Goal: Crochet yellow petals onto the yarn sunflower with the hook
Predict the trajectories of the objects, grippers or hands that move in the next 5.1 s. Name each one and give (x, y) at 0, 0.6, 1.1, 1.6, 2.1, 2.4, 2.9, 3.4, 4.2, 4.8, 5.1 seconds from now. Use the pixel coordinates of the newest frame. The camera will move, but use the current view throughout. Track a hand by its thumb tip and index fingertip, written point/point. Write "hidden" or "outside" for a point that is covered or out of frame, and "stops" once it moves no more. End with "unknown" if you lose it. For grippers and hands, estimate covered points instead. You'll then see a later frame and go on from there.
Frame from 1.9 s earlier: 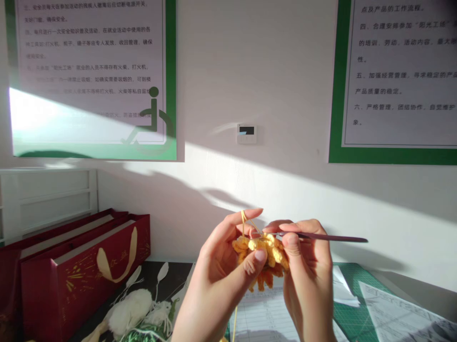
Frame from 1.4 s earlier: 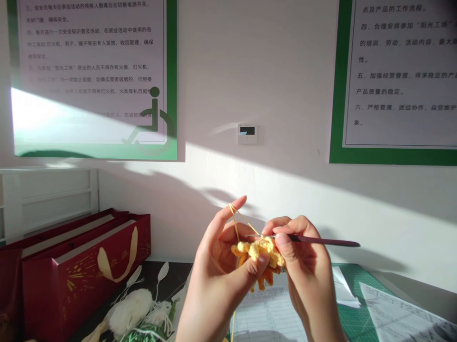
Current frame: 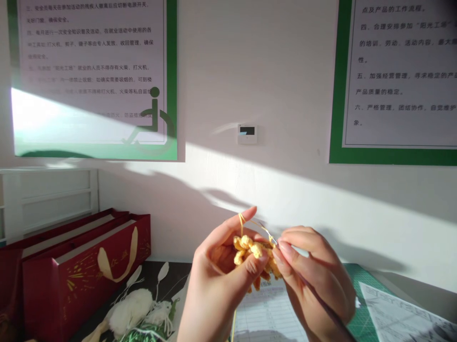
yellow crocheted sunflower: (257, 260) (260, 267) (261, 273) (257, 267) (264, 288) (262, 294) (266, 293) (258, 279) (257, 293) (263, 296) (254, 290)
dark-handled crochet hook: (311, 285) (302, 233) (331, 261) (319, 260) (320, 255) (306, 234) (323, 292) (291, 235) (314, 234) (335, 261) (300, 230)
left hand: (278, 252)/(255, 212) (266, 252)/(256, 219) (269, 256)/(261, 220) (273, 260)/(254, 245) (273, 276)/(258, 252) (260, 279)/(252, 252) (281, 286)/(261, 257) (274, 276)/(260, 232) (263, 278)/(269, 224) (269, 277)/(269, 223) (259, 271)/(265, 223)
right hand: (279, 252)/(280, 256) (300, 225)/(294, 244) (292, 248)/(294, 250) (275, 244)/(281, 246) (287, 253)/(288, 253) (304, 226)/(301, 246) (281, 262)/(282, 262) (282, 226)/(285, 246) (312, 228)/(306, 242) (297, 246)/(300, 246) (301, 222)/(299, 243)

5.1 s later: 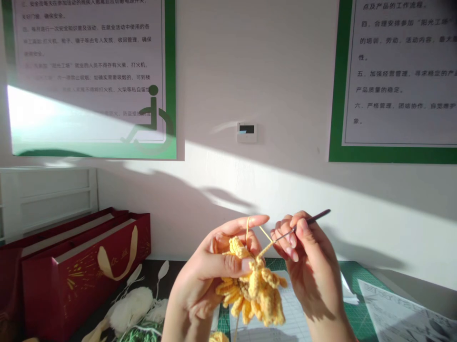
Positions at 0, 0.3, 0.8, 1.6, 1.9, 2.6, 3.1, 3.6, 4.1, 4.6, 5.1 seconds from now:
yellow crocheted sunflower: (253, 287) (256, 265) (258, 266) (258, 266) (261, 297) (273, 297) (258, 303) (267, 283) (285, 276) (281, 257) (291, 270)
dark-handled crochet hook: (300, 226) (306, 243) (306, 283) (314, 278) (339, 248) (314, 287) (300, 229) (295, 225) (305, 220) (293, 217) (297, 222)
left hand: (258, 268)/(264, 220) (276, 257)/(263, 209) (276, 260)/(261, 210) (282, 260)/(264, 208) (267, 278)/(272, 223) (284, 281)/(255, 259) (262, 288)/(238, 252) (278, 277)/(246, 254) (264, 252)/(246, 260) (226, 209)/(241, 211) (245, 223)/(242, 243)
right hand: (301, 218)/(298, 240) (274, 233)/(283, 241) (279, 242)/(273, 240) (277, 244)/(280, 246) (307, 238)/(307, 240) (283, 250)/(282, 251) (300, 218)/(303, 244) (284, 227)/(280, 233) (305, 217)/(299, 221) (298, 210)/(291, 217) (300, 217)/(297, 223)

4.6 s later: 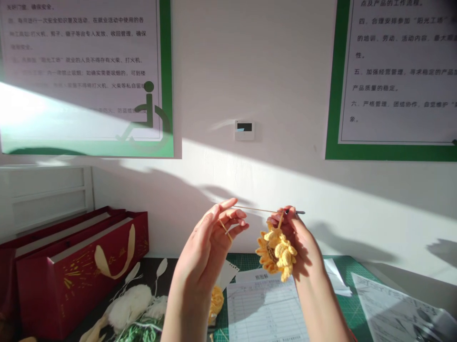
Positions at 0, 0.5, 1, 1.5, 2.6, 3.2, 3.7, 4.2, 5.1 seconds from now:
yellow crocheted sunflower: (276, 252) (286, 263) (270, 277) (259, 286) (246, 289) (244, 293) (244, 293) (242, 294) (246, 291)
dark-handled crochet hook: (289, 213) (292, 217) (290, 222) (290, 227) (281, 225) (279, 225) (284, 223) (290, 220) (324, 247)
left hand: (223, 205)/(237, 207) (242, 219)/(238, 238) (279, 238)/(246, 196) (264, 234)/(233, 198) (259, 236)/(235, 203) (262, 239)/(230, 198) (261, 240)/(233, 198) (260, 244)/(236, 203) (262, 245)/(238, 206)
right hand: (294, 206)/(287, 213) (296, 212)/(293, 218) (290, 216)/(282, 224) (274, 223)/(271, 227) (272, 220)/(267, 230) (270, 222)/(265, 232) (274, 223)/(270, 228) (282, 220)/(277, 226) (281, 240)/(282, 243)

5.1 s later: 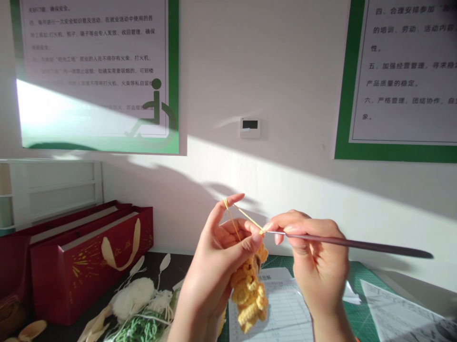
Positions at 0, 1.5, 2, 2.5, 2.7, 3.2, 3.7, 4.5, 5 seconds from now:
yellow crocheted sunflower: (248, 288) (248, 280) (249, 293) (249, 281) (250, 279) (254, 278) (253, 280) (259, 285) (260, 284)
dark-handled crochet hook: (341, 242) (284, 218) (313, 243) (283, 215) (287, 215) (297, 211) (314, 216) (331, 278) (290, 266)
left hand: (268, 237)/(242, 197) (261, 224)/(237, 190) (269, 235)/(253, 199) (269, 231)/(248, 200) (265, 225)/(248, 199) (268, 229)/(252, 205) (266, 229)/(251, 208) (265, 231)/(249, 203) (263, 225)/(246, 204)
right hand: (289, 234)/(291, 236) (272, 212)/(274, 227) (280, 234)/(279, 233) (277, 211)/(273, 225) (275, 215)/(272, 218) (287, 212)/(285, 217) (293, 217)/(290, 220) (284, 244)/(276, 247) (265, 237)/(263, 237)

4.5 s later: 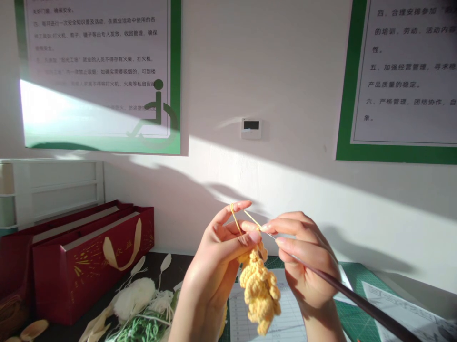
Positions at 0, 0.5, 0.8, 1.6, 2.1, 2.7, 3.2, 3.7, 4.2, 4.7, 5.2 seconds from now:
yellow crocheted sunflower: (259, 288) (261, 287) (256, 277) (249, 282) (245, 300) (259, 286) (260, 276) (259, 274) (267, 289) (262, 282) (256, 279)
dark-handled crochet hook: (332, 282) (291, 269) (325, 253) (300, 241) (318, 227) (294, 218) (306, 215) (327, 225) (327, 286) (298, 282) (289, 214)
left hand: (266, 233)/(250, 205) (264, 227)/(247, 206) (258, 224)/(238, 196) (264, 226)/(245, 201) (264, 243)/(256, 207) (275, 240)/(260, 212) (269, 233)/(257, 215) (268, 231)/(254, 215) (270, 238)/(254, 207) (268, 230)/(248, 204) (264, 227)/(252, 212)
right hand: (285, 247)/(277, 250) (266, 239)/(264, 239) (279, 237)/(279, 235) (266, 230)/(269, 233) (299, 226)/(294, 229) (281, 219)/(278, 222) (293, 215)/(289, 220) (295, 224)/(292, 225) (279, 249)/(270, 248) (264, 240)/(261, 237) (283, 208)/(279, 228)

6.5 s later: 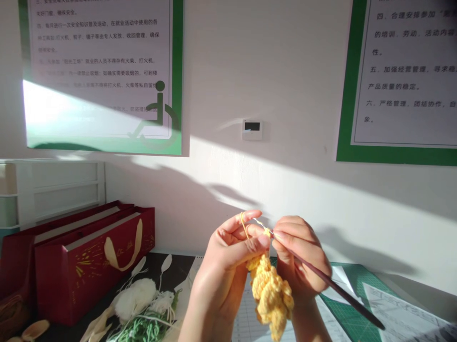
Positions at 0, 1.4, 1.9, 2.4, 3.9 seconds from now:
yellow crocheted sunflower: (271, 293) (262, 279) (262, 279) (262, 279) (258, 272)
dark-handled crochet hook: (320, 274) (306, 216) (324, 224) (339, 264) (281, 218)
left hand: (275, 238)/(261, 214) (270, 233)/(254, 208) (268, 237)/(253, 210) (267, 237)/(250, 208) (269, 232)/(249, 201)
right hand: (275, 240)/(278, 238) (292, 218)/(288, 221) (298, 225)/(295, 228) (286, 241)/(282, 243) (275, 211)/(273, 225)

